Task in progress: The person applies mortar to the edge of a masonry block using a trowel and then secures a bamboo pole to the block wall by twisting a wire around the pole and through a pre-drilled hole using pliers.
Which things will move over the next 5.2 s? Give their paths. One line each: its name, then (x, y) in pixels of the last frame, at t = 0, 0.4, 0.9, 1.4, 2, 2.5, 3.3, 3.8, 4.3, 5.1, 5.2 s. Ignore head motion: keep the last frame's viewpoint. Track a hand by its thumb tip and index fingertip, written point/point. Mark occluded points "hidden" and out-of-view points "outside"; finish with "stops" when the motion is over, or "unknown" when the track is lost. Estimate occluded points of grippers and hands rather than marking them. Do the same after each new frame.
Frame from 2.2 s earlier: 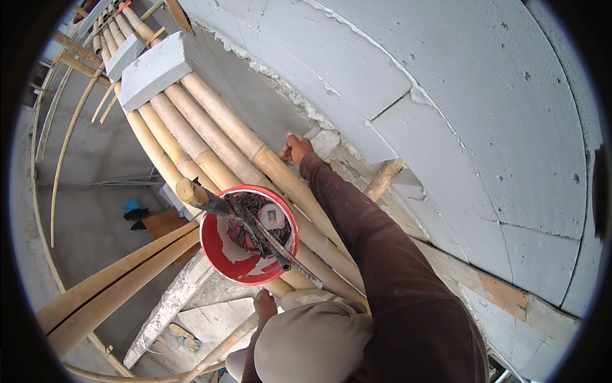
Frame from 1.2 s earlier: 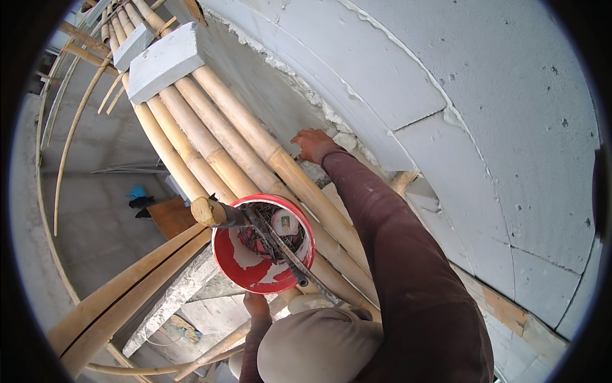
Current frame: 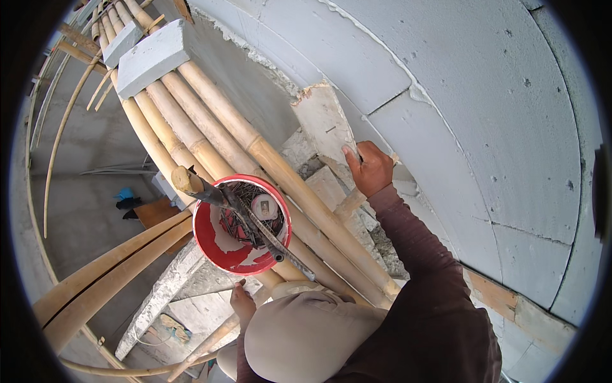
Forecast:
flat cement-stained board scrap: (325, 123) (358, 168) (398, 226) (373, 229) hidden hidden (367, 232) hidden hidden hidden hidden
thin tie wire: hidden hidden hidden hidden hidden hidden (341, 134) (239, 125) (166, 250) outside outside
left hand: (235, 283)/(245, 281) (235, 278)/(244, 277) (232, 276)/(241, 275) (234, 276)/(243, 276) (230, 277)/(240, 277) (224, 291)/(234, 290) (197, 289)/(206, 287) (143, 319)/(148, 308) (134, 338)/(134, 326) outside outside
right hand: (346, 151)/(358, 157) (378, 189)/(389, 193) (416, 250)/(425, 255) (374, 241)/(385, 248) (316, 169)/(321, 164) (296, 154)/(301, 149) (362, 146)/(362, 149) (322, 80)/(316, 108) (32, 237)/(109, 256) unknown

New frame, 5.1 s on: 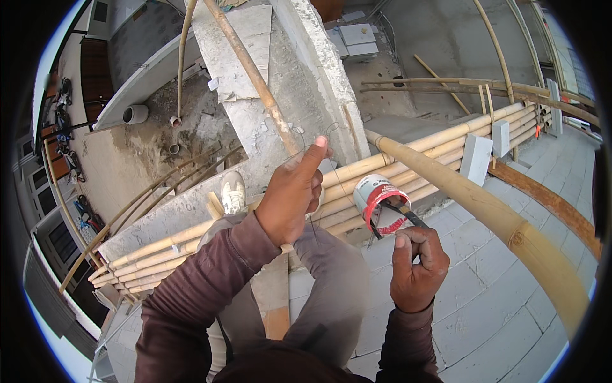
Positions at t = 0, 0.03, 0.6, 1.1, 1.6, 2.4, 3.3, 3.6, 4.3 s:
thin tie wire: (314, 228) (310, 232) (257, 280) outside outside outside hidden hidden hidden
left hand: (320, 141)/(334, 162) (311, 140)/(327, 159) (142, 176)/(166, 194) (103, 281)/(128, 279) unknown
right hand: (400, 236)/(403, 235) (393, 243)/(397, 241) (384, 309)/(379, 307) (434, 368)/(409, 327) outside outside/(169, 378) unknown

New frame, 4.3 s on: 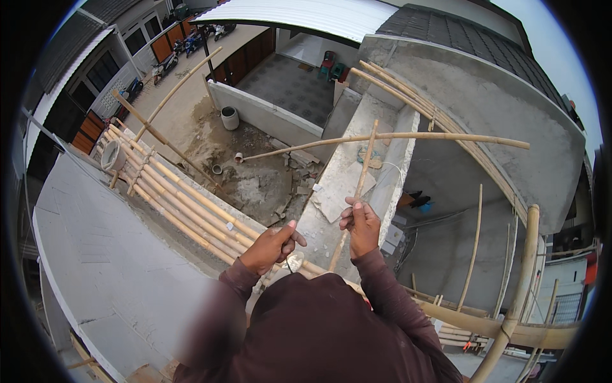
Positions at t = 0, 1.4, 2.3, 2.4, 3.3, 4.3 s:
thin tie wire: (323, 220) (369, 222) (356, 201) (355, 201) (341, 196) (334, 183)
left hand: (295, 220)/(307, 237) (287, 184)/(302, 192) (335, 158)/(359, 163) (335, 159)/(358, 163) (324, 156)/(334, 149) (277, 122)/(299, 118)
right hand: (358, 203)/(346, 201) (465, 246)/(445, 251) (376, 234)/(363, 245) (378, 233)/(366, 245) (351, 234)/(341, 253) (343, 238)/(340, 238)

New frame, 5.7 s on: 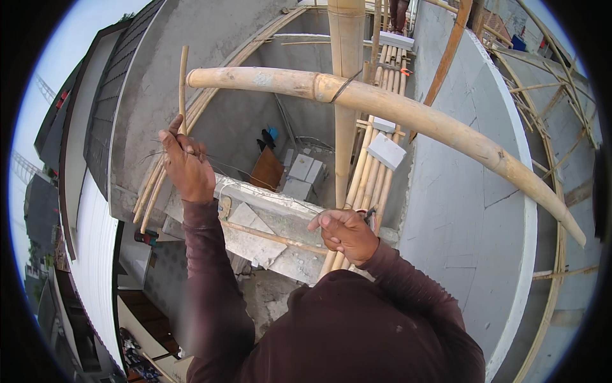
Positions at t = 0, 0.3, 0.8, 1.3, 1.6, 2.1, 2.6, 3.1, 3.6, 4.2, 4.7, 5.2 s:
thin tie wire: (253, 180) (275, 203) (301, 169) (297, 190) (322, 188) (352, 190) (370, 172) (458, 196) (534, 190) (531, 193) (549, 208) (527, 173)
left hand: (164, 135)/(183, 120) (211, 137)/(227, 130) (227, 144)/(244, 142) (238, 160)/(246, 163) (310, 162)/(324, 164) (348, 175)/(360, 183) (367, 147)/(376, 154) (463, 120)/(470, 130) (553, 97)/(555, 105) (549, 177)/(544, 182) (517, 209)/(519, 220) (508, 174)/(519, 157)
right hand: (321, 219)/(308, 233) (336, 233)/(333, 235) (370, 191)/(361, 191) (383, 211)/(371, 210) (339, 199)/(341, 203) (351, 199)/(350, 200) (366, 187)/(365, 181) (449, 235)/(443, 234) (505, 251)/(494, 244) (484, 217)/(489, 210) (543, 237)/(543, 233) (533, 183)/(532, 188)

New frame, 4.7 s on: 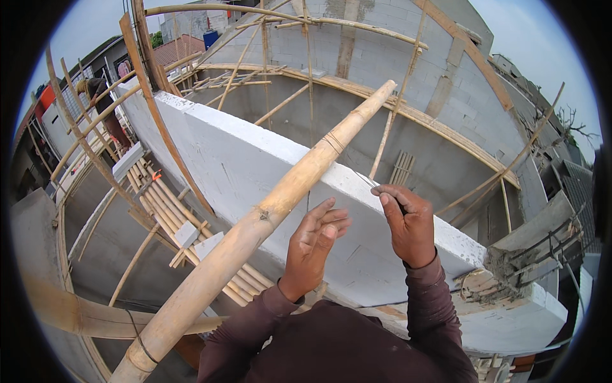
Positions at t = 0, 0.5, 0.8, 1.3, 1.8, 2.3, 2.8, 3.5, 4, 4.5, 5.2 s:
thin tie wire: (352, 170) (300, 163) (307, 159) (312, 175) (311, 179) (316, 178) (319, 171) (319, 172) (315, 173) stops
left hand: (329, 224)/(341, 214) (288, 180)/(280, 160) (298, 190)/(294, 172) (298, 201)/(303, 197) (307, 196)/(307, 193) (311, 195)/(312, 199) (313, 192)/(313, 193) (312, 192)/(314, 190) (305, 196)/(307, 199) (299, 200)/(306, 200) (307, 219)/(307, 210)
right hand: (377, 197)/(372, 192) (313, 162)/(317, 163) (317, 158)/(324, 157) (326, 215)/(323, 217) (303, 212)/(297, 223) (318, 205)/(322, 206) (319, 203)/(325, 206) (318, 205)/(322, 205) (322, 198)/(327, 198) (313, 197)/(316, 202) (325, 214)/(307, 221)

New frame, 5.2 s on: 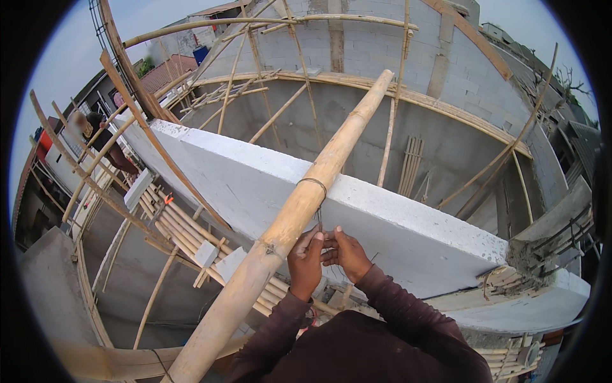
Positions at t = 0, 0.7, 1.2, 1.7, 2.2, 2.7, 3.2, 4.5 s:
thin tie wire: (322, 191) (306, 200) (313, 199) (308, 201) (299, 205) (275, 216) (246, 227) (241, 232)
left hand: (318, 236)/(318, 226) (302, 221)/(305, 213) (301, 231)/(302, 223) (316, 228)/(307, 220) (298, 223)/(305, 222) (289, 219)/(289, 223) (256, 238)/(258, 231) (254, 233)/(263, 238)
right hand: (336, 227)/(320, 236) (320, 245)/(317, 249) (339, 237)/(332, 243) (298, 232)/(292, 235) (305, 240)/(305, 243) (290, 241)/(284, 250) (280, 248)/(274, 259) (283, 246)/(277, 256)

